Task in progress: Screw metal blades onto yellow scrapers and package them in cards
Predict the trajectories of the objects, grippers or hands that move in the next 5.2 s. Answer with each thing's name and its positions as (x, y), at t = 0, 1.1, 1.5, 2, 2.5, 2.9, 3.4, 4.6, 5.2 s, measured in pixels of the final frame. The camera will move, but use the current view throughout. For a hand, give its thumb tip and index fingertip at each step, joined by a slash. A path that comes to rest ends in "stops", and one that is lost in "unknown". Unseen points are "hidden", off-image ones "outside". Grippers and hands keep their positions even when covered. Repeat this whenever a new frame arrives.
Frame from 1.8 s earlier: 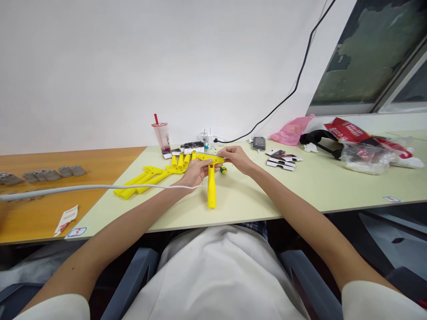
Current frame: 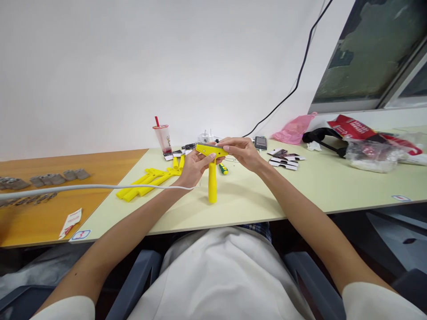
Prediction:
yellow plastic scraper: (212, 168) (214, 170) (213, 170) (214, 170) (213, 167) (212, 161) (204, 163) (211, 172) (210, 174)
metal scraper blade: (211, 145) (212, 146) (212, 146) (212, 147) (210, 144) (207, 137) (201, 138) (213, 151) hidden
left hand: (221, 153)/(215, 139) (221, 155)/(217, 138) (221, 156)/(218, 138) (220, 156)/(217, 139) (220, 153)/(217, 141) (215, 146)/(211, 149) (203, 146)/(202, 147) (214, 158)/(212, 161) (215, 162)/(212, 166)
right hand: (224, 148)/(220, 146) (222, 148)/(221, 149) (221, 148)/(219, 150) (222, 149)/(223, 152) (221, 149)/(218, 150) (215, 142)/(218, 145) (232, 164)/(234, 162) (230, 156)/(230, 159) (204, 153)/(207, 154)

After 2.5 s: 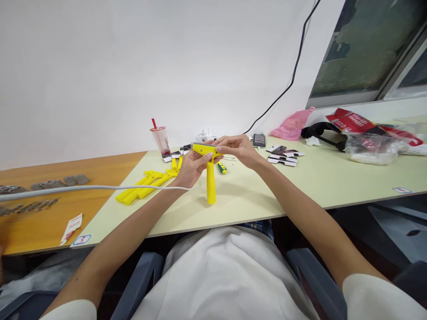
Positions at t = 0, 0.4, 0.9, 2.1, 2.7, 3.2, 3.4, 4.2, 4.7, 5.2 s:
yellow plastic scraper: (210, 167) (209, 161) (201, 163) (209, 172) (209, 175) (209, 177) (210, 177) (195, 164) (198, 166) (201, 168)
metal scraper blade: (206, 144) (203, 138) (197, 138) (210, 151) hidden hidden hidden (191, 143) (195, 144) (201, 149)
left hand: (216, 153)/(213, 141) (211, 146)/(208, 150) (200, 146)/(199, 148) (212, 158)/(210, 161) (213, 162)/(211, 166) (215, 164)/(212, 167) (216, 164)/(213, 167) (193, 149)/(194, 151) (198, 150)/(197, 153) (204, 155)/(201, 158)
right hand: (217, 149)/(215, 150) (211, 142)/(215, 145) (231, 163)/(233, 161) (229, 155)/(229, 158) (201, 153)/(204, 155) (200, 162)/(207, 157) (201, 161)/(207, 156) (215, 160)/(215, 160) (215, 166)/(218, 163) (212, 141)/(217, 147)

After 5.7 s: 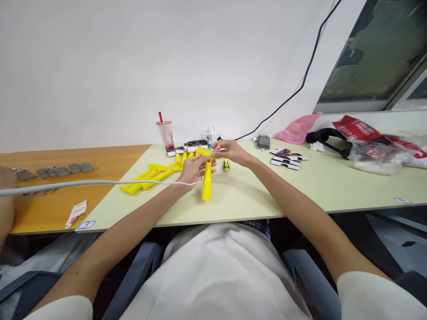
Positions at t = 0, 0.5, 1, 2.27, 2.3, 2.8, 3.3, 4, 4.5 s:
yellow plastic scraper: (208, 168) (208, 168) (208, 167) (207, 159) (207, 159) (208, 156) (213, 139) (205, 154) (209, 160)
metal scraper blade: hidden hidden hidden (209, 138) (209, 138) (211, 136) (220, 121) (221, 135) (226, 142)
left hand: (212, 155)/(211, 157) (211, 155)/(211, 157) (210, 155)/(210, 157) (214, 162)/(217, 147) (213, 162)/(217, 147) (213, 159)/(218, 147) (219, 143)/(220, 127) (204, 160)/(212, 132) (208, 165)/(219, 140)
right hand: (211, 156)/(215, 156) (211, 155)/(212, 149) (209, 153)/(213, 157) (212, 142)/(217, 147) (212, 141)/(217, 147) (214, 139)/(215, 144) (237, 119)/(222, 126) (243, 160)/(245, 159) (241, 160)/(245, 161)

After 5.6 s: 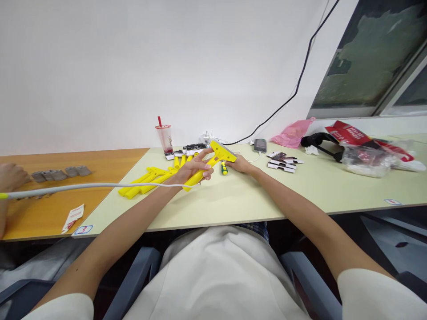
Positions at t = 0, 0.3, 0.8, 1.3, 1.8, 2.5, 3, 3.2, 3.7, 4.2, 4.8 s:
yellow plastic scraper: (209, 164) (209, 163) (209, 170) (210, 173) (210, 177) stops
left hand: (209, 169)/(218, 146) (211, 166)/(215, 146) (215, 167)/(214, 156) (216, 170)/(215, 159) (216, 174)/(219, 166) (216, 171)/(215, 165) (215, 170)/(213, 164) (215, 171)/(212, 165) (215, 171)/(214, 165) (216, 173)/(215, 166) (216, 174)/(218, 166)
right hand: (222, 165)/(223, 162) (228, 151)/(228, 153) (217, 154)/(218, 158) (219, 157)/(220, 160) (220, 165)/(221, 167) (216, 164)/(218, 166) (219, 155)/(226, 158) (222, 156)/(227, 156) (218, 158)/(222, 159) (214, 164)/(222, 166) (215, 166)/(222, 167)

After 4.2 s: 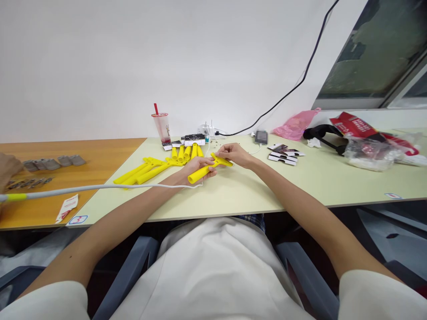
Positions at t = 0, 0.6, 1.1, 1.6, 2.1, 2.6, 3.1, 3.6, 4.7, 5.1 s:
left hand: (215, 164)/(214, 157) (215, 165)/(217, 157) (215, 165)/(214, 157) (215, 165)/(215, 157) (216, 166)/(218, 158) (215, 164)/(216, 157) (215, 165)/(216, 157) (216, 166)/(217, 158) (214, 161)/(216, 150) (209, 155)/(209, 146)
right hand: (213, 155)/(221, 157) (214, 157)/(221, 158) (215, 155)/(220, 157) (215, 155)/(221, 158) (215, 154)/(219, 157) (215, 155)/(219, 157) (215, 156)/(219, 157) (216, 157)/(219, 156) (220, 147)/(223, 148) (225, 152)/(225, 144)

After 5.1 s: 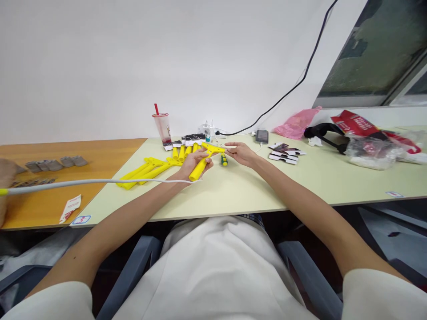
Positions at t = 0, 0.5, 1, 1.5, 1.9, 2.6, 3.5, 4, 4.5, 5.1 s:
metal scraper blade: hidden hidden hidden hidden hidden (214, 142) (214, 143) (216, 142) (220, 139) (221, 152)
green and yellow screwdriver: (224, 160) (224, 160) (224, 160) (224, 160) (224, 160) (224, 160) (224, 160) (224, 160) (234, 145) (251, 121)
left hand: (210, 155)/(209, 146) (211, 156)/(209, 147) (211, 156)/(208, 148) (212, 156)/(208, 148) (211, 156)/(206, 147) (213, 157)/(209, 145) (213, 157)/(209, 146) (210, 154)/(207, 144) (212, 156)/(212, 140) (215, 161)/(218, 152)
right hand: (226, 151)/(226, 143) (226, 135)/(231, 143) (227, 135)/(227, 139) (219, 144)/(218, 145) (220, 144)/(221, 146) (218, 149)/(221, 150) (219, 150)/(222, 148) (230, 161)/(218, 159) unknown

